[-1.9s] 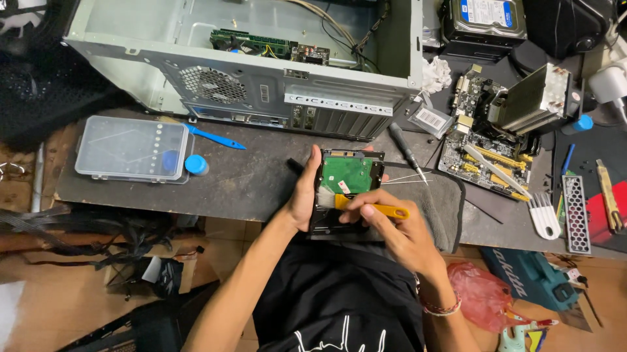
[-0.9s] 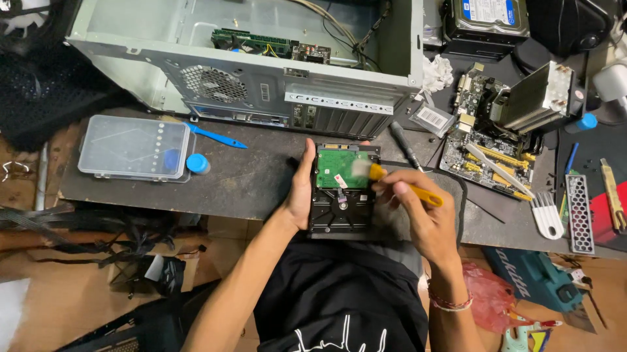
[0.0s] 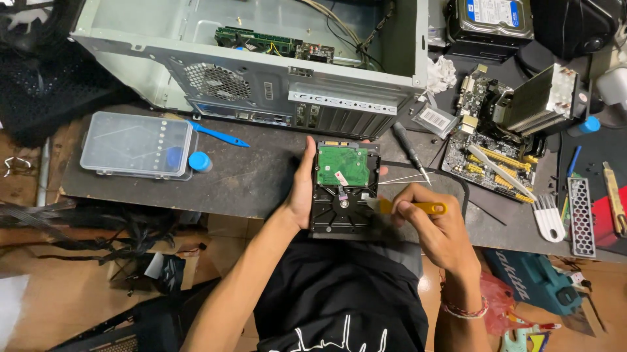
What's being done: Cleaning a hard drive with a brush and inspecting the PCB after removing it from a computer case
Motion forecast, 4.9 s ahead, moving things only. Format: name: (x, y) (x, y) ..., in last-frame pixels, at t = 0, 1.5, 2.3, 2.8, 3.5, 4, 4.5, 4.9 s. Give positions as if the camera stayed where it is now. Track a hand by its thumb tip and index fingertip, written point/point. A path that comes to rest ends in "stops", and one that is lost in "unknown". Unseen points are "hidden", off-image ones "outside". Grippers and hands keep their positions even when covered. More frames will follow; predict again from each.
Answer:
hard drive with green circuit board: (346, 190) (374, 214) (387, 240) (391, 244) (397, 248) (396, 257) (396, 264) (400, 274)
yellow-handled brush: (407, 207) (471, 228) (492, 264) (477, 288) (467, 305) (499, 294) (525, 299) (542, 321)
left hand: (307, 138)/(370, 143) (315, 156)/(391, 151) (312, 181)/(415, 161) (309, 198)/(415, 167) (312, 218)/(427, 172) (302, 206)/(428, 181) (304, 189)/(419, 186) (311, 187)/(387, 191)
right hand: (398, 200)/(392, 220) (482, 228)/(476, 224) (509, 274)/(499, 265) (486, 295)/(474, 285) (477, 315)/(458, 306) (515, 302)/(505, 298) (554, 318)/(541, 307) (568, 324)/(553, 322)

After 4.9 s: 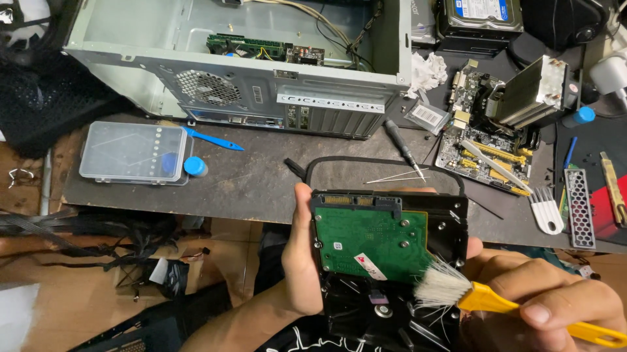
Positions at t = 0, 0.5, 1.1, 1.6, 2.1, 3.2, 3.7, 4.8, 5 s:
hard drive with green circuit board: (389, 271) (393, 261) (373, 217) (379, 214) (387, 229) (388, 237) (385, 232) (377, 219) (376, 214)
yellow-handled brush: (529, 314) (530, 274) (473, 229) (494, 216) (510, 224) (512, 250) (530, 280) (527, 278) (491, 286)
left hand: (299, 187)/(375, 189) (306, 205)/(427, 195) (315, 198)/(387, 157) (336, 230)/(395, 170) (377, 293)/(410, 194) (391, 312)/(415, 202) (406, 310)/(416, 197) (411, 291)/(404, 181) (404, 280)/(402, 177)
right hand: (554, 317)/(539, 315) (562, 300)/(542, 282) (467, 239)/(461, 226) (501, 224)/(481, 219) (506, 228)/(487, 232) (515, 255)/(496, 248) (508, 279)/(508, 266) (458, 255)/(447, 251) (432, 270)/(424, 270)

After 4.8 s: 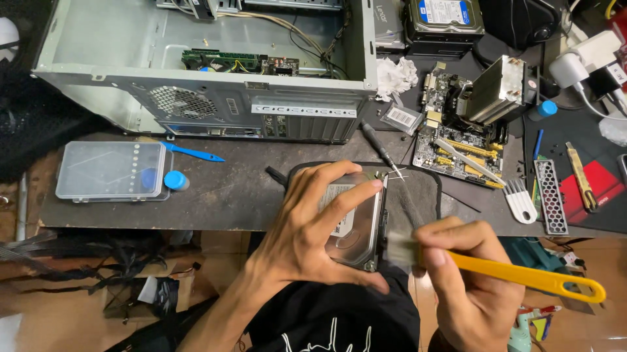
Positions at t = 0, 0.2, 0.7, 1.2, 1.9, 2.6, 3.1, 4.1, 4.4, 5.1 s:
hard drive with green circuit board: (351, 223) (349, 219) (350, 218) (365, 251) (352, 223) (349, 215) (347, 214) (347, 201) (335, 213) (337, 206)
yellow-handled brush: (493, 270) (461, 280) (463, 266) (511, 248) (447, 282) (474, 260) (441, 254) (434, 230) (413, 245) (392, 240)
left hand: (387, 291)/(374, 184) (379, 281)/(372, 181) (383, 283)/(371, 182) (376, 334)/(379, 204) (378, 281)/(357, 174) (388, 279)/(357, 167) (381, 246)/(359, 165) (321, 228)/(350, 157) (315, 203)/(331, 156) (302, 191)/(354, 181)
right hand: (429, 252)/(420, 249) (405, 269)/(399, 270) (407, 253)/(399, 246) (459, 218)/(456, 210) (392, 273)/(385, 268) (413, 251)/(404, 245) (397, 259)/(387, 260) (396, 222)/(397, 204) (372, 243)/(365, 233) (354, 234)/(345, 228)

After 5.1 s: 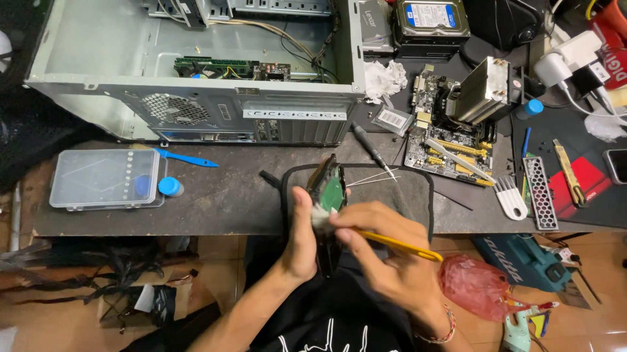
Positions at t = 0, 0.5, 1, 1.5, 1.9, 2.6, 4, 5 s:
hard drive with green circuit board: (327, 207) (292, 196) (296, 201) (287, 196) (287, 197) (288, 193) (299, 206) (319, 218)
yellow-handled brush: (378, 238) (376, 240) (388, 228) (385, 220) (380, 231) (381, 221) (393, 222) (387, 194)
left hand: (292, 193)/(344, 182) (218, 175)/(302, 148) (218, 181)/(309, 151) (209, 184)/(298, 147) (205, 189)/(297, 148) (219, 175)/(284, 151) (226, 169)/(320, 163) (292, 165)/(344, 184)
right hand: (341, 233)/(333, 227) (341, 239)/(333, 228) (350, 224)/(342, 215) (351, 217)/(344, 209) (346, 236)/(340, 232) (347, 222)/(339, 214) (352, 219)/(348, 215) (360, 189)/(352, 182)

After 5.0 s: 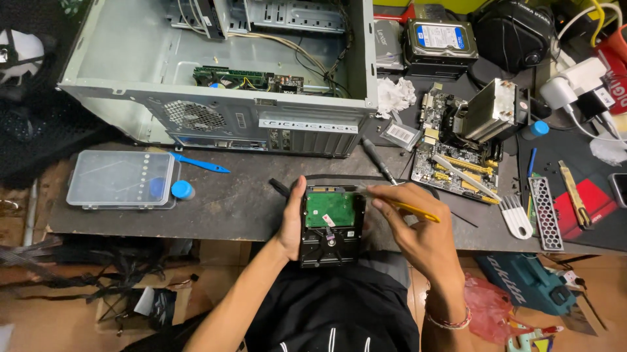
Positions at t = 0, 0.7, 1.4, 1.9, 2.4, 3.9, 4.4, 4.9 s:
hard drive with green circuit board: (331, 226) (335, 235) (336, 238) (338, 239) (334, 239) (335, 241) (336, 241) (331, 224)
yellow-handled brush: (400, 205) (398, 188) (399, 195) (394, 203) (373, 211) (374, 220) (388, 210) (346, 233)
left hand: (307, 173)/(356, 194) (320, 191)/(360, 204) (327, 194)/(362, 210) (333, 194)/(365, 209) (324, 194)/(365, 214) (326, 191)/(364, 220) (323, 187)/(367, 216) (300, 173)/(353, 201)
right hand: (373, 199)/(365, 192) (384, 193)/(373, 193) (379, 200)/(371, 200) (370, 209)/(359, 204) (351, 216)/(341, 209) (346, 220)/(338, 218) (354, 208)/(348, 198) (327, 239)/(321, 232)

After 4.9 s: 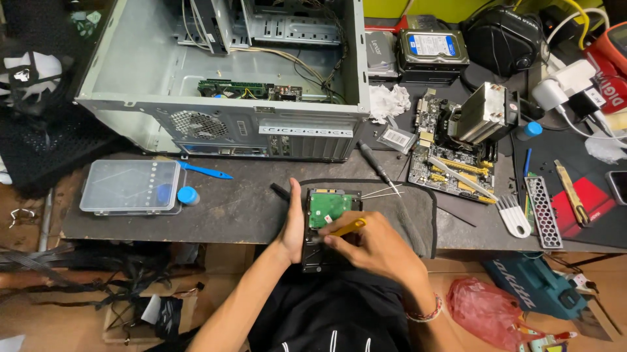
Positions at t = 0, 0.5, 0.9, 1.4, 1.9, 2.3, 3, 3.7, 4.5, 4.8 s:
yellow-handled brush: (343, 231) (351, 223) (338, 228) (341, 226) (336, 223) (331, 236) (343, 228) (327, 242) (329, 224) (329, 226)
left hand: (299, 176)/(351, 203) (298, 171)/(352, 199) (296, 168)/(346, 205) (295, 158)/(343, 206) (301, 173)/(349, 204) (298, 173)/(344, 205) (300, 173)/(344, 204) (298, 161)/(346, 203) (298, 172)/(339, 206) (299, 175)/(335, 210)
right hand: (325, 237)/(319, 231) (331, 231)/(323, 222) (317, 238)/(313, 229) (319, 237)/(320, 240) (313, 232)/(310, 227) (315, 233)/(316, 233) (322, 234)/(320, 228) (322, 236)/(319, 239) (319, 224)/(318, 227) (317, 225)/(317, 228)

